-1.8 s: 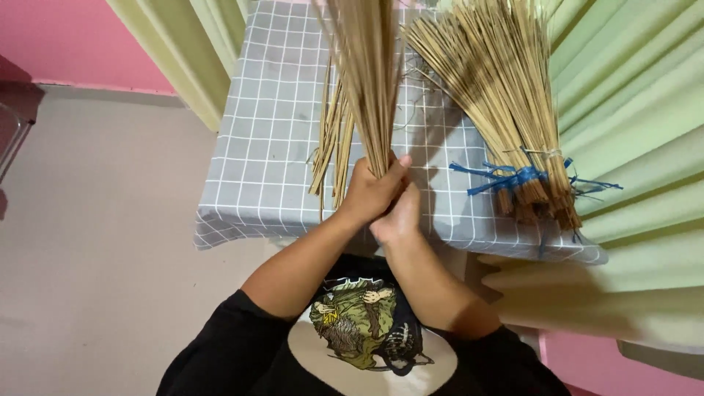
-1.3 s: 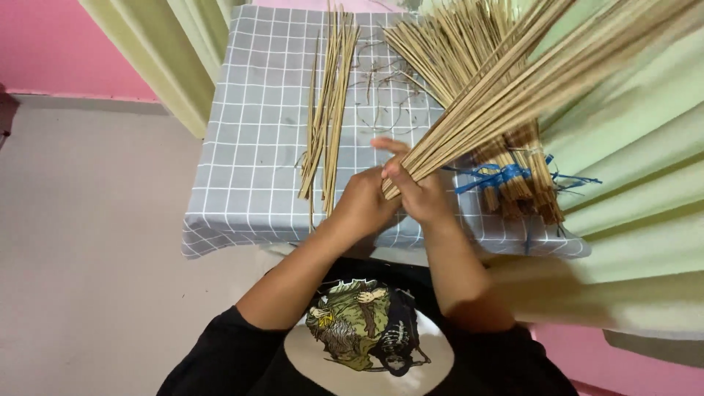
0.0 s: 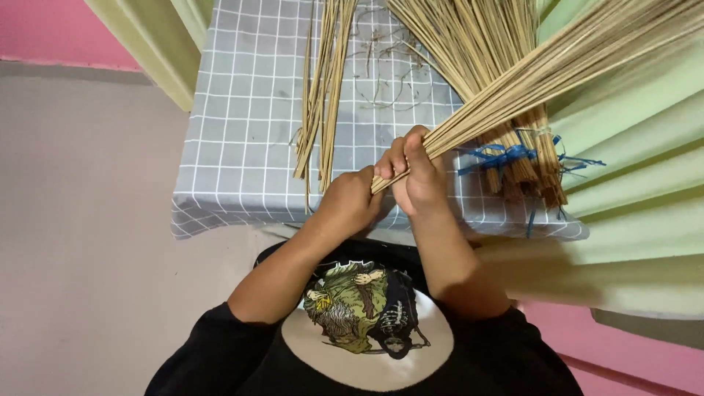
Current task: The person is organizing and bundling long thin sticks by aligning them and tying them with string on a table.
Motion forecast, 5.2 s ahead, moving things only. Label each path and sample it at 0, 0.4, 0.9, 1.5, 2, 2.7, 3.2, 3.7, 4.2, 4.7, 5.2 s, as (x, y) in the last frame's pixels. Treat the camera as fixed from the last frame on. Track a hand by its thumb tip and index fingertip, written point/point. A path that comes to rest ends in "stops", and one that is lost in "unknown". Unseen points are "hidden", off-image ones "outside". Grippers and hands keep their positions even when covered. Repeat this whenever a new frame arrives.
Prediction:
thick bundle of long thin sticks: (517, 90) (521, 93) (206, 78) (173, 102) (178, 128) (181, 80) (254, 67) (182, 127) (193, 130) (187, 120) (183, 82)
thin pale tying string: (391, 72) (391, 72) (391, 72) (391, 72) (391, 72) (391, 72) (391, 72) (391, 72) (391, 72) (380, 49) outside
left hand: (379, 189)/(373, 189) (391, 212)/(389, 183) (322, 146)/(320, 184) (315, 137)/(312, 168) (287, 139)/(300, 179) (342, 182)/(325, 219) (386, 233)/(378, 210) (332, 151)/(325, 149) (300, 120)/(295, 121) (295, 101)/(288, 103) (302, 62)/(288, 60)
right hand: (422, 137)/(412, 156) (446, 132)/(430, 162) (326, 221)/(354, 226) (337, 203)/(351, 199) (413, 157)/(384, 148) (331, 237)/(349, 242) (365, 211)/(377, 211) (346, 177)/(368, 174) (391, 18)/(383, 21) outside outside

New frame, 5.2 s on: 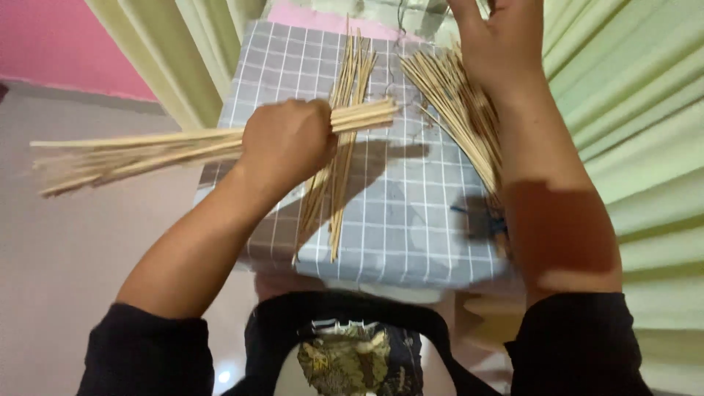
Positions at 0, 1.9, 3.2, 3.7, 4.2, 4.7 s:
thick bundle of long thin sticks: (209, 145) (249, 123) (184, 188) (417, 167) (525, 135) (483, 109)
small bunch of loose thin sticks: (341, 148) (341, 148) (341, 148) (341, 148) (327, 142) (333, 136)
thin pale tying string: (398, 49) hidden (564, 189) (535, 195) stops
left hand: (324, 130)/(310, 128) (345, 114)/(339, 123) (288, 221)/(285, 226) (372, 239)/(375, 219) (343, 173)/(310, 156) (336, 193)/(312, 164)

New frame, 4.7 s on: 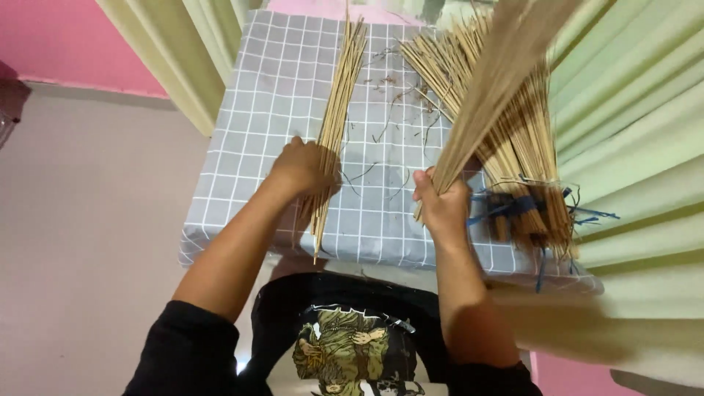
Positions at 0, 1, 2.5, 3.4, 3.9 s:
thick bundle of long thin sticks: (489, 93) (471, 95) (401, 53) (399, 60) (385, 61)
small bunch of loose thin sticks: (336, 126) (322, 120) (378, 60) hidden hidden
left hand: (338, 183)/(315, 155) (321, 157)/(306, 148) (423, 162)/(387, 165) (423, 171)/(410, 161) (420, 185)/(404, 171)
right hand: (418, 169)/(421, 183) (421, 165)/(421, 184) (377, 185)/(379, 202) (359, 205)/(367, 220) (350, 208)/(365, 226)

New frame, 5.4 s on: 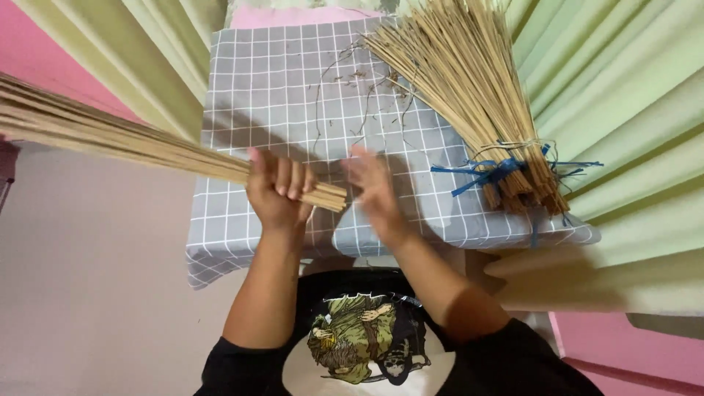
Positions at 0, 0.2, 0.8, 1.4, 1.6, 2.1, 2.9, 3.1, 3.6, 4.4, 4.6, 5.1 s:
thick bundle of long thin sticks: (154, 145) (175, 132) (183, 156) (289, 103) (300, 106) (243, 121) (164, 213) (167, 175) (203, 143) (201, 172) (187, 190) (196, 224)
left hand: (244, 153)/(267, 184) (279, 151)/(296, 173) (303, 158)/(312, 188) (366, 191)/(358, 176) (377, 213)/(373, 193) (330, 214)/(325, 215) (301, 207)/(305, 231) (311, 213)/(312, 241) (322, 250)/(314, 264) (356, 231)/(350, 236) (347, 233)/(342, 234) (317, 205)/(312, 196)
right hand: (357, 192)/(357, 150) (415, 152)/(388, 125) (411, 154)/(377, 142) (339, 252)/(333, 231) (336, 264)/(331, 248) (326, 252)/(342, 260) (358, 204)/(342, 210) (348, 275)/(341, 266) (329, 291)/(358, 300) (353, 264)/(378, 265) (353, 262)/(370, 262) (407, 53)/(420, 36)

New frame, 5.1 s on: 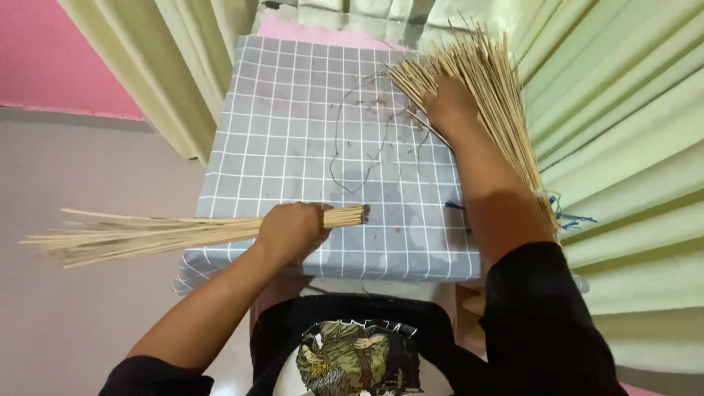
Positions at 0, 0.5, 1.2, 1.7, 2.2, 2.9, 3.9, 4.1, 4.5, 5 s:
thick bundle of long thin sticks: (198, 232) (198, 238) (258, 195) (247, 203) (267, 236) (271, 216) (293, 229) (274, 221) (255, 218) (265, 221)
thin pale tying string: hidden hidden (399, 187) (394, 207) (397, 222) (389, 223) (390, 235) (371, 217) (371, 246) (368, 205)
left hand: (325, 226)/(320, 217) (329, 232)/(311, 224) (390, 203)/(383, 122) (371, 204)/(399, 170) (368, 225)/(380, 194) (365, 215)/(393, 183) (373, 243)/(379, 220) (360, 224)/(376, 176) (354, 227)/(385, 192) (340, 209)/(351, 167)
right hand: (425, 94)/(438, 81) outside/(503, 2) (383, 179)/(387, 188) (420, 233)/(414, 228) (389, 169)/(394, 165) (400, 208)/(407, 207) (389, 180)/(378, 180) (375, 243)/(382, 211) (429, 201)/(451, 217) (365, 247)/(360, 242)

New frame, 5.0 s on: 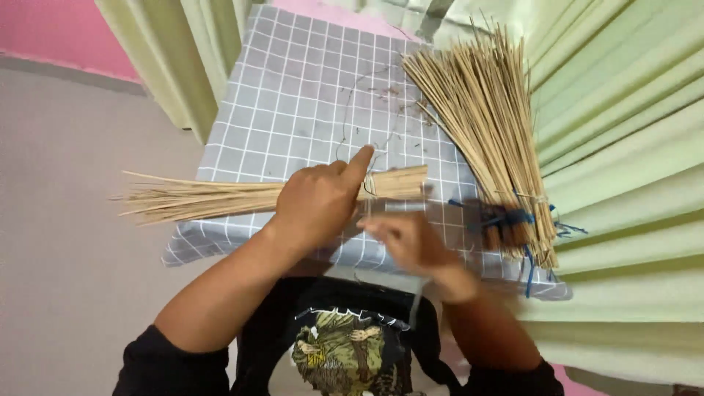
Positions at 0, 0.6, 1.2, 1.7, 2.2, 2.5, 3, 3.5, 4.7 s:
thick bundle of long thin sticks: (269, 196) (296, 203) (234, 187) (231, 184) (248, 193) (218, 190) (224, 179) (279, 132) (371, 144)
thin pale tying string: (370, 191) (385, 223) (382, 226) (365, 204) (361, 196) (367, 202) (361, 202) (382, 237) (362, 222)
left hand: (347, 191)/(362, 149) (375, 231)/(386, 187) (366, 237)/(368, 198) (343, 187)/(351, 173) (342, 188)/(344, 185) (340, 194)/(341, 191) (340, 201)/(339, 190) (363, 213)/(356, 229) (360, 217)/(362, 215)
right hand: (367, 231)/(361, 227) (393, 157)/(388, 153) (422, 205)/(414, 208) (391, 241)/(362, 228) (376, 212)/(367, 211) (405, 223)/(390, 216) (359, 233)/(353, 229) (392, 231)/(386, 233) (380, 239)/(364, 221)

